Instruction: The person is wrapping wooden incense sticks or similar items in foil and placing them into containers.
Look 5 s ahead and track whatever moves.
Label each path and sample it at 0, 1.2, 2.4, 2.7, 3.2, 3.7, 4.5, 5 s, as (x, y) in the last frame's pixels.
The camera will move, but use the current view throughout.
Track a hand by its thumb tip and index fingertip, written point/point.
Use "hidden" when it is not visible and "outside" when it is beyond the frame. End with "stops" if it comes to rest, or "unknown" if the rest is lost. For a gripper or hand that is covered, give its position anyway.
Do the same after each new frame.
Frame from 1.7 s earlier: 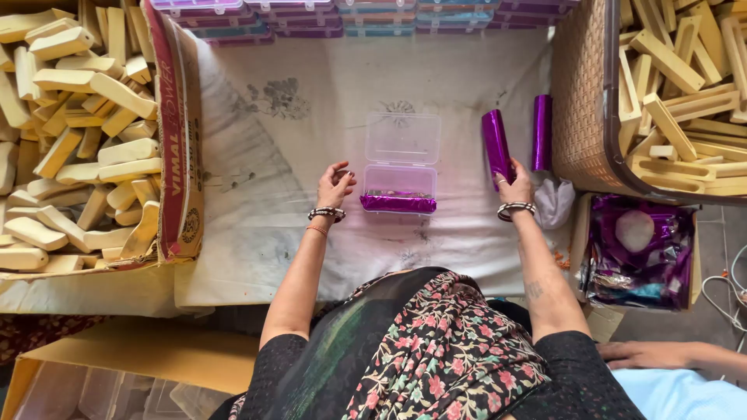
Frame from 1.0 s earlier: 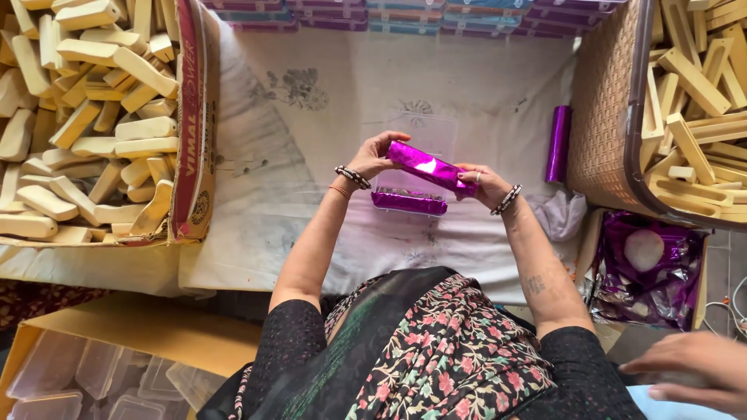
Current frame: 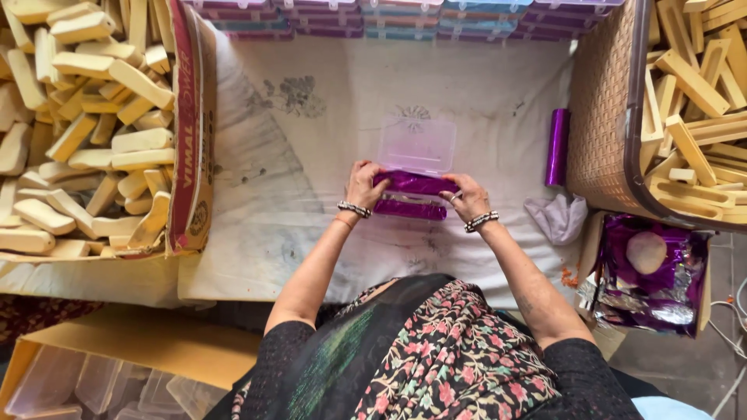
purple foil-wrapped bar: (557, 147) (557, 147) (556, 149) (545, 159) (542, 154) (454, 180) (416, 180) (415, 181)
left hand: (388, 181)/(384, 172) (390, 205)/(385, 187) (379, 196)/(386, 172) (376, 200)/(385, 180) (375, 198)/(381, 177) (405, 183)/(394, 137) (386, 180)/(386, 166) (390, 176)/(388, 166)
right hand: (441, 193)/(445, 175) (482, 176)/(481, 173) (542, 174)/(559, 157) (540, 180)/(551, 163) (530, 176)/(546, 164) (485, 191)/(465, 183) (442, 191)/(440, 173) (443, 188)/(443, 177)

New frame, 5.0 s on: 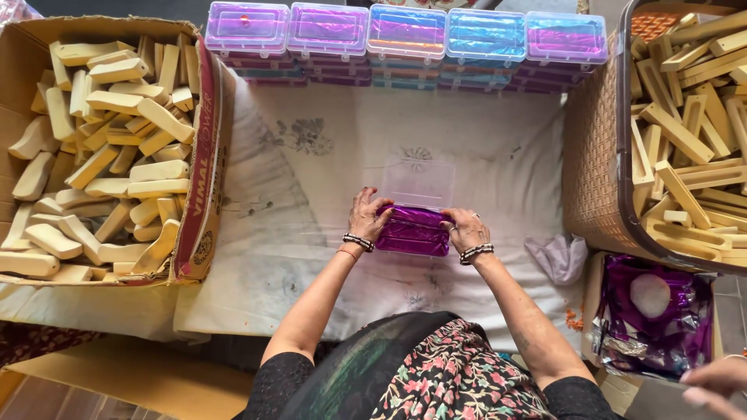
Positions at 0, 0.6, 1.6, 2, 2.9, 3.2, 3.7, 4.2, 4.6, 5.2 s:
clear plastic box with hinged lid: (414, 222) (414, 222) (417, 222) (418, 220) (435, 192) (436, 193) (435, 192) (429, 200) (425, 206) (499, 133)
purple foil-wrapped bar: (413, 232) (413, 232) (413, 232) (417, 228) (435, 194) (435, 194) (435, 193) (429, 201) (425, 207) (499, 134)
purple foil-wrapped bar: (416, 216) (417, 217) (416, 218) (418, 213) (434, 182) (433, 182) (433, 180) (429, 188) (426, 193) (500, 119)
left hand: (392, 211)/(390, 201) (388, 219)/(393, 206) (388, 216)/(388, 208) (389, 214)/(383, 193) (404, 173)/(402, 170) (407, 201)/(390, 177) (403, 210)/(390, 188) (405, 221)/(393, 207) (392, 215)/(387, 209) (390, 223)/(391, 217)
right hand: (443, 223)/(443, 213) (445, 221)/(445, 211) (440, 223)/(440, 215) (443, 219)/(448, 208) (488, 162)/(469, 168) (462, 199)/(466, 190) (463, 203)/(477, 187) (458, 215)/(466, 212) (450, 223)/(455, 220) (535, 155)/(533, 155)

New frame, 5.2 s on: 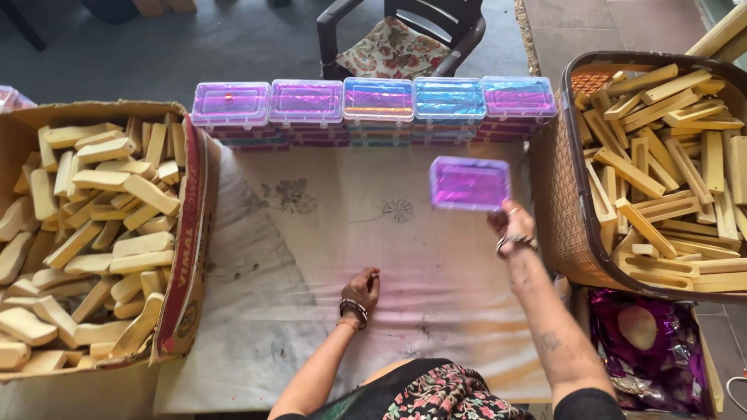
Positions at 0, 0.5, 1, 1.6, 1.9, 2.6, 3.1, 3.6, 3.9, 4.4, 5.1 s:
clear plastic box with hinged lid: (470, 183) (515, 97) (518, 87) stops
purple foil-wrapped bar: (470, 184) (515, 96) (518, 86) stops
purple foil-wrapped bar: (470, 170) (518, 85) (518, 76) stops
slotted wooden block: hidden hidden hidden hidden hidden hidden hidden hidden hidden (585, 169) (486, 284)
flat wooden block with small hole: hidden hidden hidden hidden hidden hidden hidden (623, 213) (615, 180) (613, 175) (523, 267)
left hand: (376, 277)/(376, 271) (377, 277)/(378, 272) (376, 278)/(378, 274) (377, 279)/(379, 275) (378, 278)/(379, 274) (383, 285)/(383, 274) (396, 297)/(392, 269) (399, 292)/(389, 267) stops
right hand: (506, 202)/(505, 202) (550, 109)/(547, 112) (520, 114)/(530, 115) (487, 99)/(498, 78) (489, 140)/(498, 121) (455, 320)/(460, 294) (464, 334)/(464, 303) (627, 216)/(634, 206) (614, 183)/(629, 184) (611, 191)/(626, 175) (544, 246)/(541, 236)

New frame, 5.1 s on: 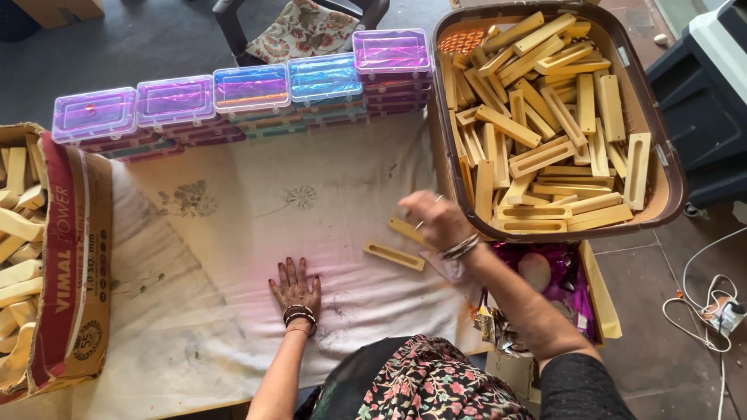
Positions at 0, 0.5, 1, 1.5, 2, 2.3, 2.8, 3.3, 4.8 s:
long slotted wooden block: hidden hidden hidden (539, 122) (663, 81) (577, 104) hidden hidden hidden
pair of wooden blocks: hidden hidden hidden hidden hidden hidden (517, 163) (536, 135) (489, 146)
right hand: (408, 210)/(403, 201) (535, 165)/(538, 145) (509, 138)/(512, 116) (542, 139)/(553, 128) (655, 87)/(664, 75) (568, 124)/(571, 114) (534, 171)/(518, 160) (538, 141)/(545, 131) (474, 160)/(492, 151)

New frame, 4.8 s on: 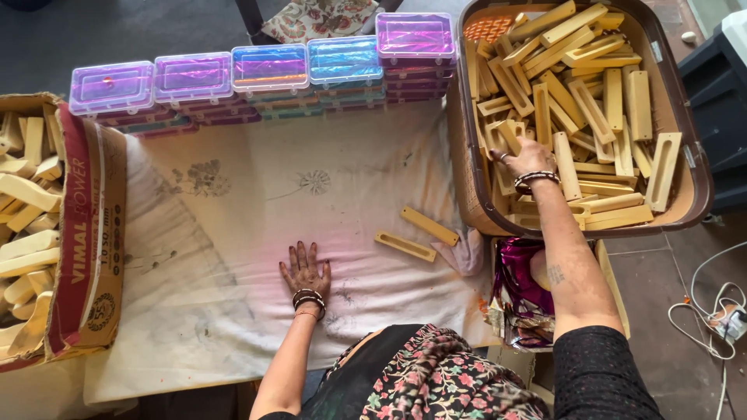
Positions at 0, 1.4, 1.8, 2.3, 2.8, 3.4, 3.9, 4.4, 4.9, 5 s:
pair of wooden blocks: (509, 140) (397, 195) (373, 230) (334, 244) stops
long slotted wooden block: hidden hidden hidden hidden hidden hidden hidden (559, 199) (666, 105) (605, 107)
pale wooden block: (566, 166) (566, 166) (566, 166) hidden hidden (558, 147) (556, 126) (531, 176) (517, 147) (514, 140)
left hand: (327, 263)/(313, 242) (365, 236)/(370, 221) (389, 242)/(392, 237) (348, 256)/(348, 257) stops
right hand: (492, 153)/(511, 145) (385, 201)/(393, 190) (390, 207)/(385, 214) (531, 129)/(550, 129) (558, 167)/(575, 157) (552, 165)/(566, 161) (540, 144)/(555, 142) (538, 202)/(530, 189) (647, 114)/(663, 111) (585, 119)/(591, 117)

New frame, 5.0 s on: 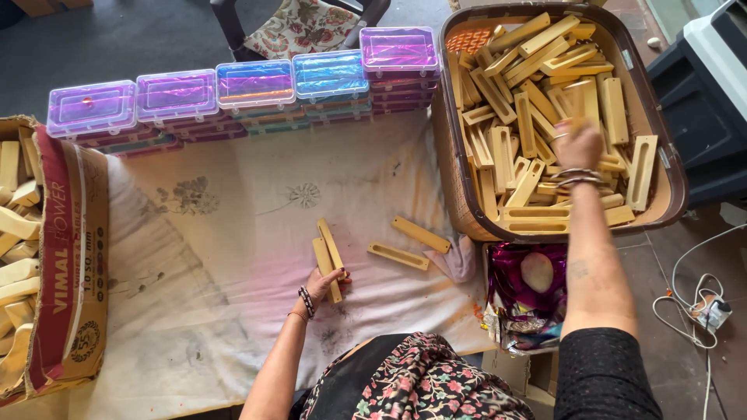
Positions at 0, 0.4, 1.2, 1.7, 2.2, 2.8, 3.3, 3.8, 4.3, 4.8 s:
slotted wooden block: (398, 255) (398, 255) (398, 255) (398, 255) (398, 255) (417, 237) (424, 246) stops
flat wooden block with small hole: (420, 234) (420, 234) (420, 234) (420, 234) (426, 236) (432, 238) (441, 256) stops
pair of wooden blocks: (328, 259) (328, 258) (331, 257) (325, 263) (322, 266) (321, 257) (374, 259) (402, 195) (413, 202) (413, 202)
pale wooden block: (499, 146) (489, 128) (466, 107) (416, 166) (351, 213) (357, 212) (357, 212) (357, 212) (343, 217) (333, 254)
slotted wooden block: hidden hidden hidden (413, 204) (361, 241) (352, 242) (352, 242) (352, 242) (342, 238) (342, 271)
left hand: (342, 269)/(342, 268) (341, 268)/(341, 266) (346, 266)/(346, 264) (340, 271)/(340, 270) (336, 273)/(337, 272) (340, 269)/(338, 267) (391, 290)/(384, 273) (323, 294)/(302, 269) (304, 303)/(290, 282) (307, 304)/(293, 282)
right hand: (566, 123)/(572, 121) (494, 149)/(502, 130) (481, 128)/(474, 103) (408, 180)/(424, 170) (355, 221)/(367, 198) (414, 253)/(433, 230) (366, 274)/(374, 260) (400, 205)/(411, 185) (347, 261)/(341, 237) (357, 286)/(349, 262)

